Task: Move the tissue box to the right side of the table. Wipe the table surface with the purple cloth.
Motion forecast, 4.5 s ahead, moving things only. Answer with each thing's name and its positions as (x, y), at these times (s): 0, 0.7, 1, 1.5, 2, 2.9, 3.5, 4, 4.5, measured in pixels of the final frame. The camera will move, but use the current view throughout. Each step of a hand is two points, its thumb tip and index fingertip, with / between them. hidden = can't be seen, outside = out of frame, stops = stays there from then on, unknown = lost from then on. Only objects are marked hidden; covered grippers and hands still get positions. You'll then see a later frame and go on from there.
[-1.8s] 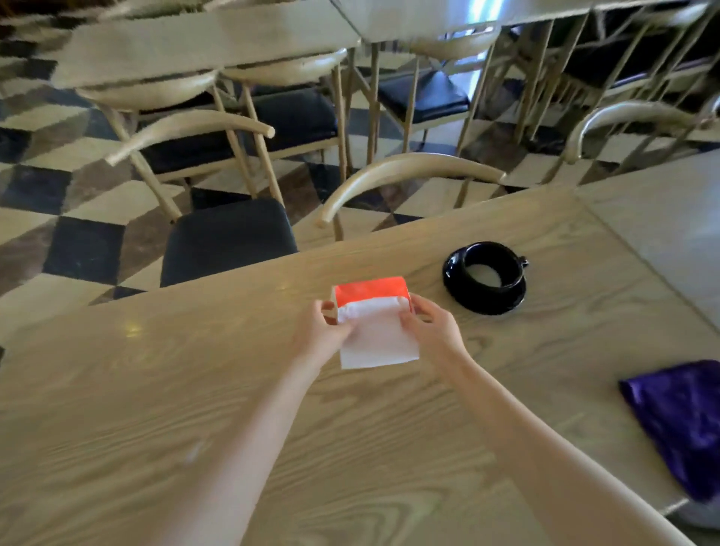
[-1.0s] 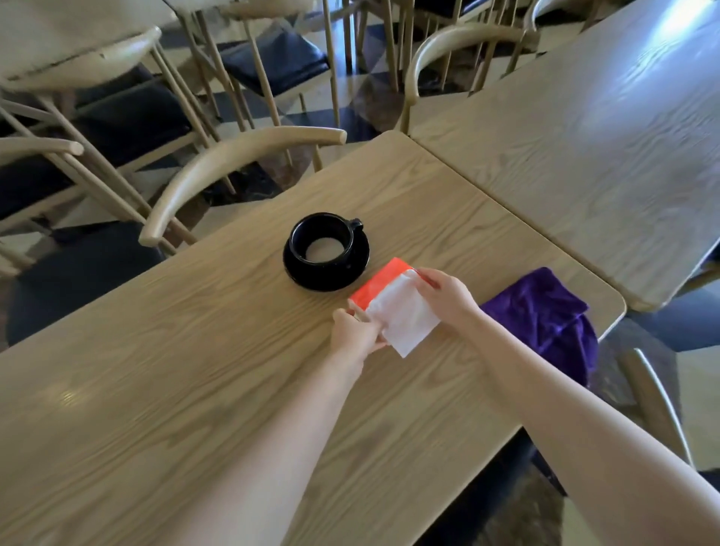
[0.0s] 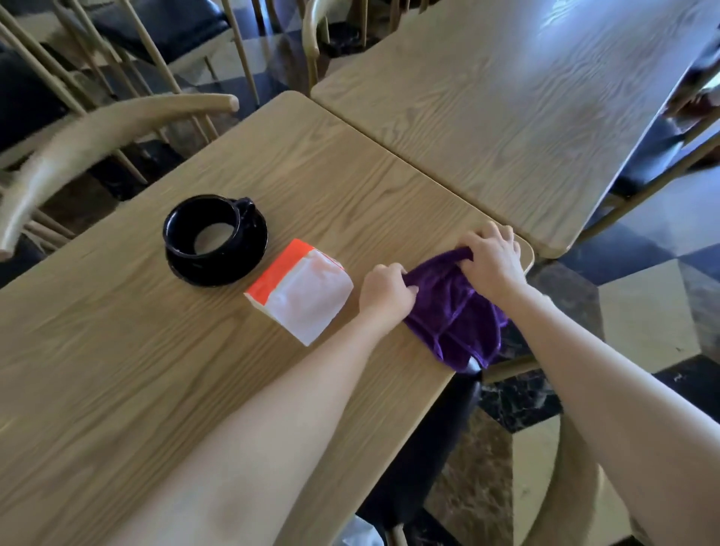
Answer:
purple cloth: (453, 308) (199, 336) hidden hidden outside outside outside outside outside
left hand: (416, 283)/(401, 273) (77, 299)/(74, 249) unknown
right hand: (468, 257)/(463, 249) (336, 213)/(299, 178) unknown

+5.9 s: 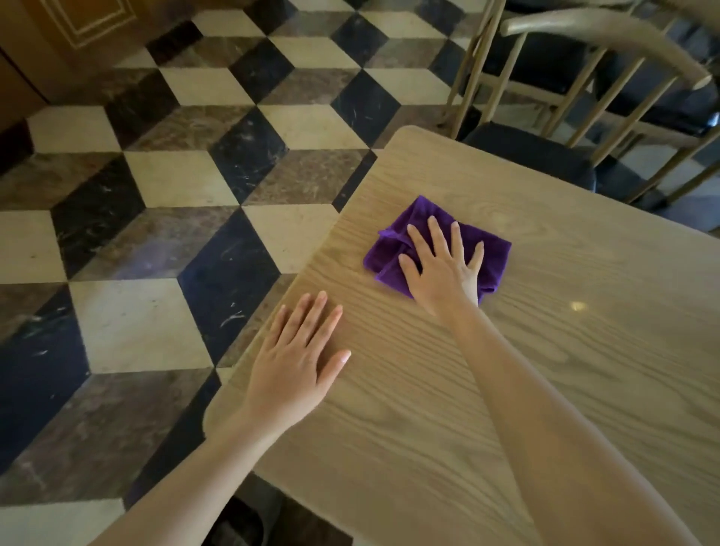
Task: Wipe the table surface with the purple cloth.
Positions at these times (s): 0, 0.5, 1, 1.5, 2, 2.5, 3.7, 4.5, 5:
purple cloth: (436, 251) (375, 313) (362, 234) (417, 462) outside (664, 432) outside outside outside
left hand: (346, 346)/(333, 307) (303, 413)/(282, 362) (302, 410)/(281, 359) (298, 413)/(278, 353) (487, 495)/(466, 407) (557, 416)/(528, 354) (550, 409)/(531, 353) (639, 452)/(614, 393) (633, 449)/(615, 393)
right hand: (403, 254)/(412, 224) (343, 315)/(352, 279) (329, 236)/(338, 207) (374, 464)/(392, 408) outside/(560, 504) (616, 408)/(631, 373) outside/(698, 522) outside outside

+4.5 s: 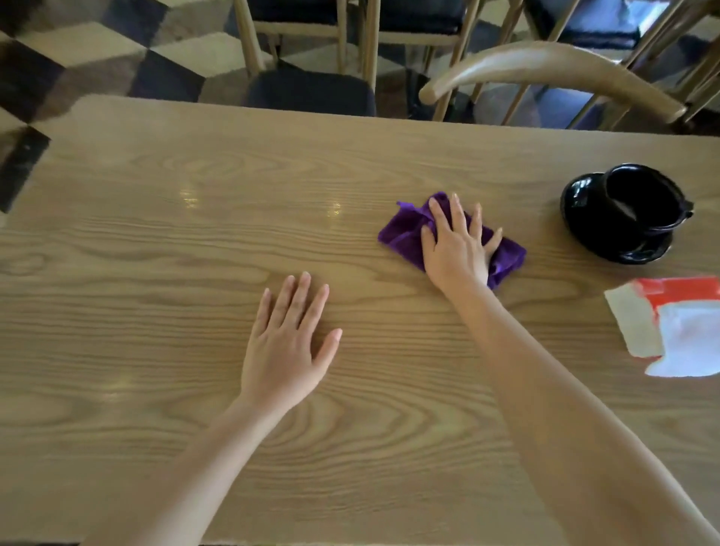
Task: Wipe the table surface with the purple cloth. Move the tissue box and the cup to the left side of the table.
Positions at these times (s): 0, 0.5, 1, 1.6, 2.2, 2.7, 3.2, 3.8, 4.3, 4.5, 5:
orange and white tissue pack: (669, 324) (669, 324) (669, 324) (669, 324) (669, 324) (669, 324) (669, 324) (669, 324) (669, 324) (669, 321) (688, 285)
purple cloth: (450, 240) (443, 181) (410, 363) (360, 455) hidden hidden outside outside outside stops
left hand: (333, 329)/(317, 287) (335, 329)/(320, 287) (330, 320)/(322, 283) (366, 422)/(362, 387) unknown
right hand: (427, 227)/(434, 201) (416, 175)/(419, 156) (378, 372)/(381, 345) (418, 449)/(429, 412) outside unknown

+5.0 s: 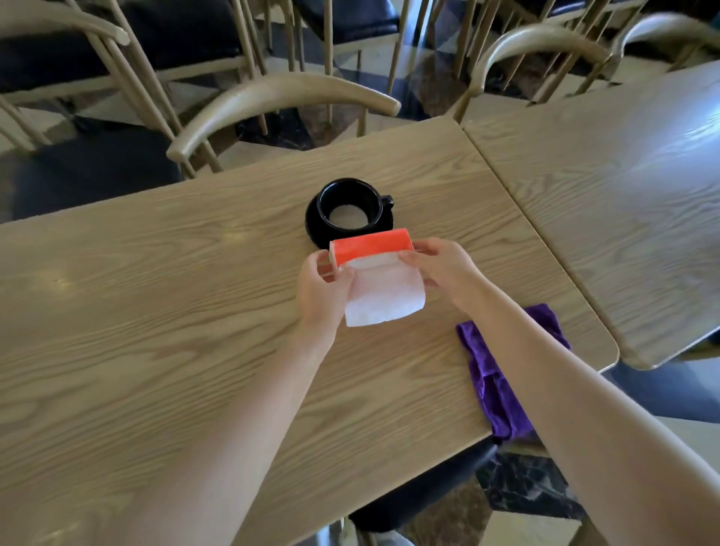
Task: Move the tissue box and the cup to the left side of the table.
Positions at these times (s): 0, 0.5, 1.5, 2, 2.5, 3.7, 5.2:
orange and white tissue pack: (377, 275) (179, 368) outside outside stops
black cup with saucer: (349, 212) (349, 212) (349, 212) (349, 212) (349, 212) (349, 212) (292, 234)
left hand: (347, 266)/(336, 252) (101, 395)/(82, 364) outside outside outside (209, 203)/(217, 191) (249, 253)/(249, 221)
right hand: (400, 254)/(401, 246) (185, 336)/(213, 312) outside outside outside (305, 185)/(311, 173) (338, 239)/(332, 214)

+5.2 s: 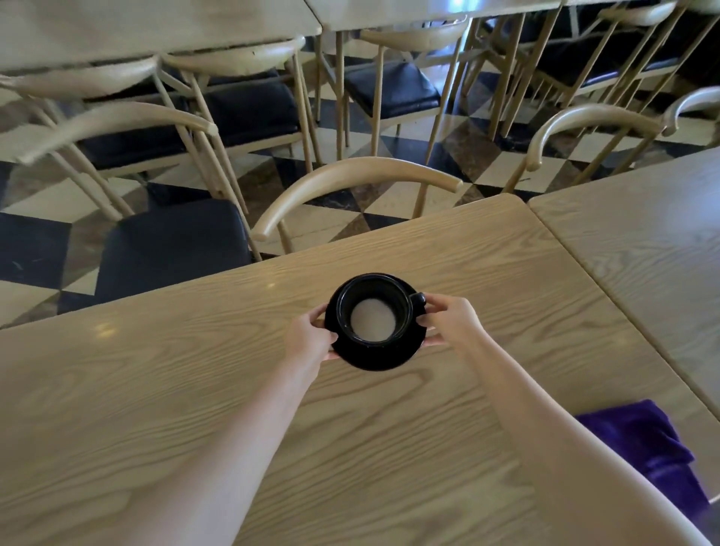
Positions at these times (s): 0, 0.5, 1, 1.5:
black cup with saucer: (376, 321) (211, 362) (79, 367) (74, 361)
left hand: (334, 340)/(331, 305) (171, 387)/(174, 347) (34, 392)/(44, 353) (37, 383)/(45, 345)
right hand: (423, 327)/(413, 300) (270, 355)/(261, 329) (144, 361)/(145, 335) (139, 355)/(139, 333)

